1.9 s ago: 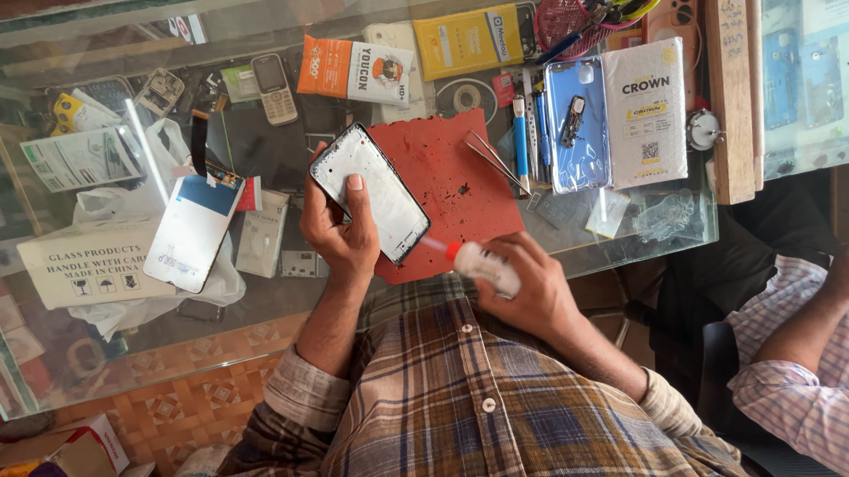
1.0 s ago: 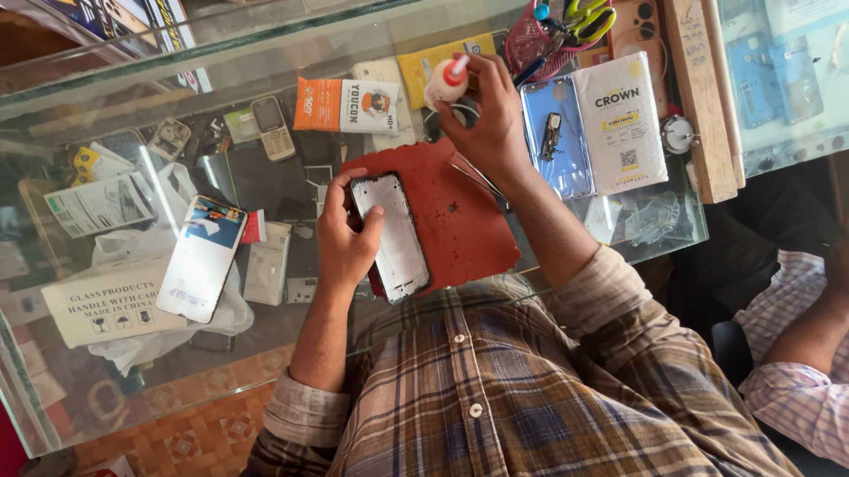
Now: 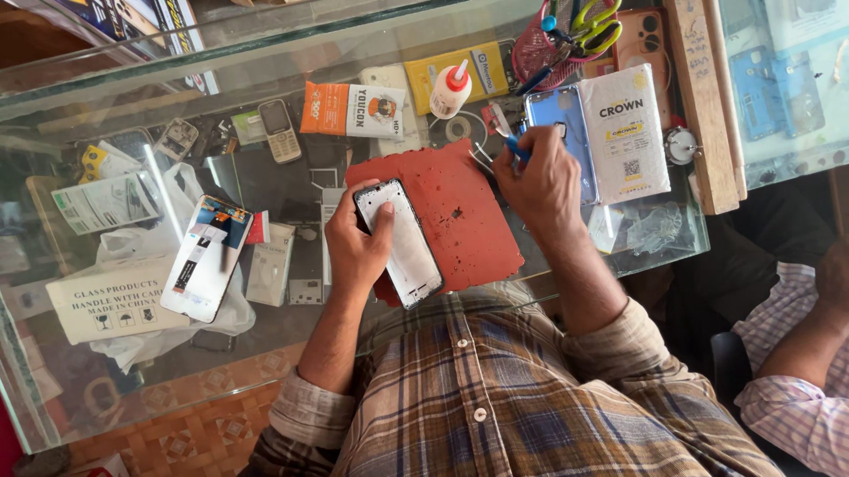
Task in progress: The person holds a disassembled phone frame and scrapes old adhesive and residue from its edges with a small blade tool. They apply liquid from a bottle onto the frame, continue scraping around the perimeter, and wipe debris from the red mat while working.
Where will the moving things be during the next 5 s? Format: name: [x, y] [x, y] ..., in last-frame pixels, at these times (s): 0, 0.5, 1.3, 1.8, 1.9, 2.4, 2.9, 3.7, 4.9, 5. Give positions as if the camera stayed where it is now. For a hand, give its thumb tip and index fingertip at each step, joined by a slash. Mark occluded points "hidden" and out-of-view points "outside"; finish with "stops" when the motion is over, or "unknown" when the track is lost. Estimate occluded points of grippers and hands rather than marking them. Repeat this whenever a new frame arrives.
disassembled phone frame: [398, 244] [401, 245] [403, 243] [402, 243] [401, 242] [401, 242] [376, 224] [383, 254] stops
blue-handled blade tool: [511, 139] [402, 189] [426, 214] [436, 243] [443, 255] [438, 250] [496, 264] [459, 249] [471, 260] [471, 261]
left hand: [389, 202]/[378, 183] [389, 202]/[383, 186] [390, 204]/[381, 186] [388, 205]/[381, 187] [388, 203]/[380, 185] [386, 204]/[379, 186] [356, 201]/[330, 184] [387, 245]/[359, 215] [392, 250]/[370, 223] [391, 247]/[370, 219]
right hand: [503, 148]/[522, 139] [417, 205]/[408, 185] [439, 230]/[428, 212] [461, 271]/[436, 240] [461, 276]/[441, 248] [456, 277]/[439, 245] [500, 277]/[492, 261] [444, 247]/[443, 234] [448, 249]/[452, 240] [447, 249]/[449, 239]

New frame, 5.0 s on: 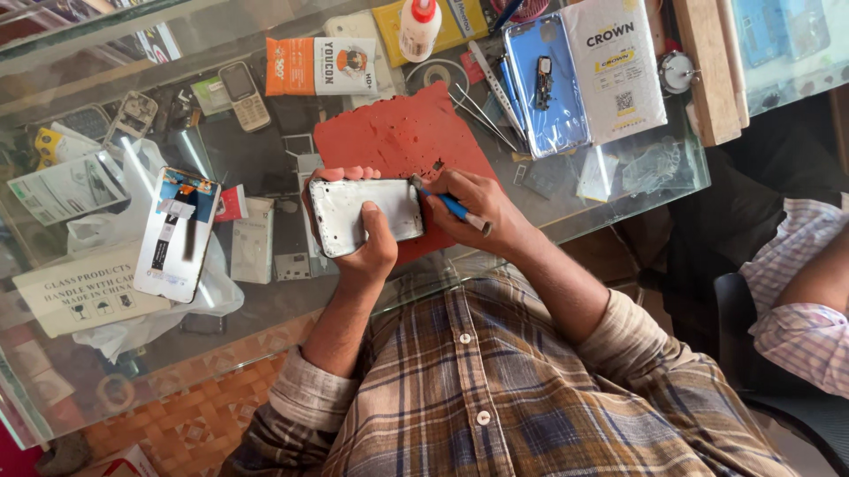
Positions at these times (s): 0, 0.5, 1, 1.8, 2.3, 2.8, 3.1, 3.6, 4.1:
disassembled phone frame: [366, 215] [360, 207] [365, 219] [369, 226] [361, 193] stops
blue-handled blade tool: [454, 207] [446, 198] [464, 213] [474, 247] [428, 192] [421, 180] [425, 180] [451, 180] [454, 177]
left hand: [371, 203]/[344, 173] [363, 201]/[334, 168] [369, 209]/[337, 182] [375, 215]/[345, 192] [363, 186]/[338, 149] stops
right hand: [432, 201]/[433, 191] [422, 199]/[417, 183] [447, 213]/[452, 209] [453, 240]/[453, 234] [407, 193]/[402, 177] [401, 185]/[393, 163] [408, 185]/[403, 167] [428, 180]/[428, 172] [427, 178]/[422, 167]

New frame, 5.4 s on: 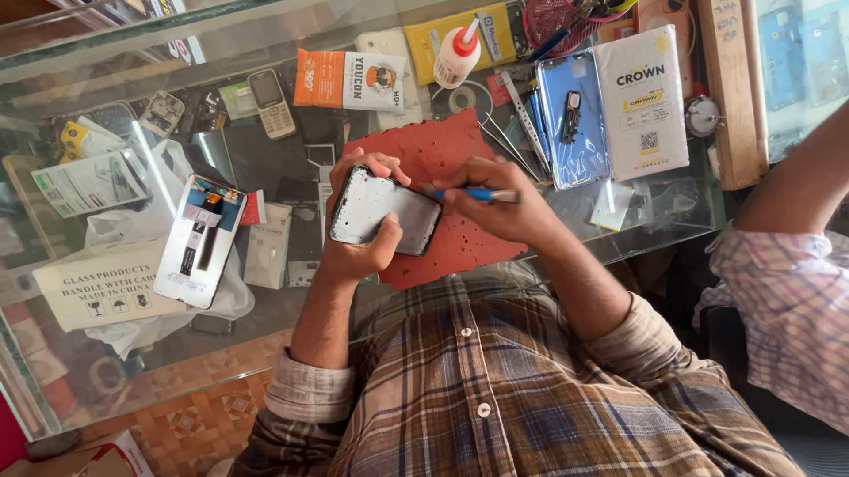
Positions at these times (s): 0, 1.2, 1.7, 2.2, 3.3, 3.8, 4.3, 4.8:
disassembled phone frame: [385, 212] [389, 242] [389, 231] [393, 232] [376, 217] [409, 199] stops
blue-handled blade tool: [475, 195] [488, 250] [478, 243] [483, 237] [502, 244] [450, 202] [447, 163] [444, 189]
left hand: [391, 220]/[379, 168] [399, 236]/[372, 200] [394, 232]/[368, 190] [397, 232]/[374, 191] [408, 216]/[342, 185] [353, 262]/[334, 182] [396, 191]/[350, 131] [397, 191]/[353, 130]
right hand: [454, 196]/[448, 189] [462, 234]/[465, 229] [463, 234]/[455, 219] [468, 238]/[462, 226] [472, 233]/[462, 217] [431, 203]/[421, 163] [447, 155]/[437, 140] [455, 180]/[448, 178]

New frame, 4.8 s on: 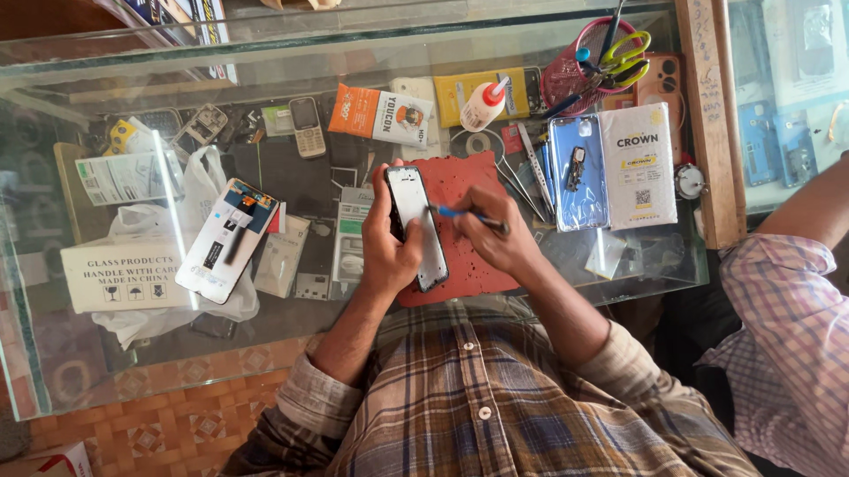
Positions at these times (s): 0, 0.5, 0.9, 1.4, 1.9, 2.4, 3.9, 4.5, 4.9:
squeeze bottle with red cap: [483, 105] [483, 105] [484, 105] [477, 200] [467, 202] [500, 293] [498, 270] [520, 160] [498, 111]
blue-handled blade tool: [468, 216] [490, 201] [483, 201] stops
right hand: [464, 217]/[458, 215] [503, 252]/[482, 204] [474, 126]/[506, 77] [461, 210]/[480, 175] [453, 214]/[466, 179] [490, 304]/[496, 274] [487, 285]/[491, 254] [512, 173]/[542, 136] [510, 137]/[537, 109]

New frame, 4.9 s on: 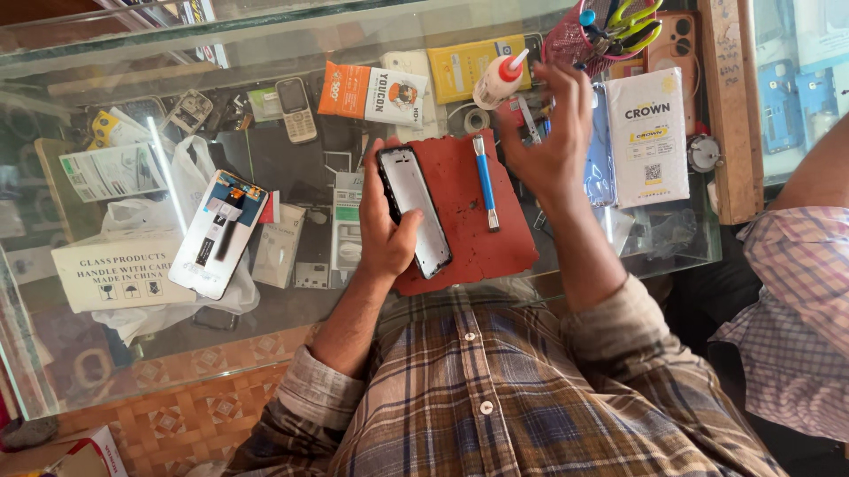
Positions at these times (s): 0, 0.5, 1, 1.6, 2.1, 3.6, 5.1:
metal tweezers: [514, 169] [512, 174] [447, 181] [452, 181] [450, 190] [449, 189] [462, 234]
left hand: [412, 210]/[378, 141] [419, 210]/[393, 143] stops
right hand: [512, 111]/[540, 79] [492, 165]/[501, 157] [441, 177]/[439, 165] [449, 187]/[441, 170] [451, 198]/[438, 183] [452, 208]/[438, 188] [458, 241]/[446, 219]

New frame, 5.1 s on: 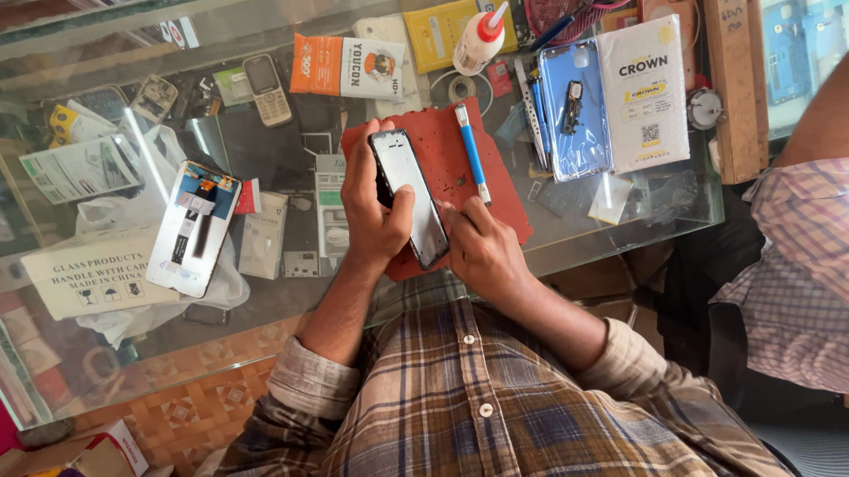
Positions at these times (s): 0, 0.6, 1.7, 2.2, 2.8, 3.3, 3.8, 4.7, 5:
disassembled phone frame: [409, 197] [408, 198] [407, 199] [406, 199] [406, 197] [407, 196] [409, 197] [386, 199] [376, 217]
metal tweezers: [448, 211] [451, 226] [453, 231] [461, 255] [428, 170] [436, 184] [445, 196] [444, 218] [449, 219]
left hand: [398, 186]/[374, 122] [398, 186]/[374, 122] [396, 186]/[374, 122] [396, 185]/[374, 122] [397, 184]/[371, 121] [397, 182]/[375, 120] [398, 184]/[378, 122] [383, 184]/[343, 146] [375, 209]/[320, 200]
right hand: [450, 217]/[435, 195] [457, 236]/[441, 212] [470, 260]/[455, 235] [470, 269]/[455, 240] [444, 202]/[429, 175] [442, 197]/[427, 173] [453, 214]/[433, 188] [455, 233]/[437, 212] [462, 236]/[444, 215]

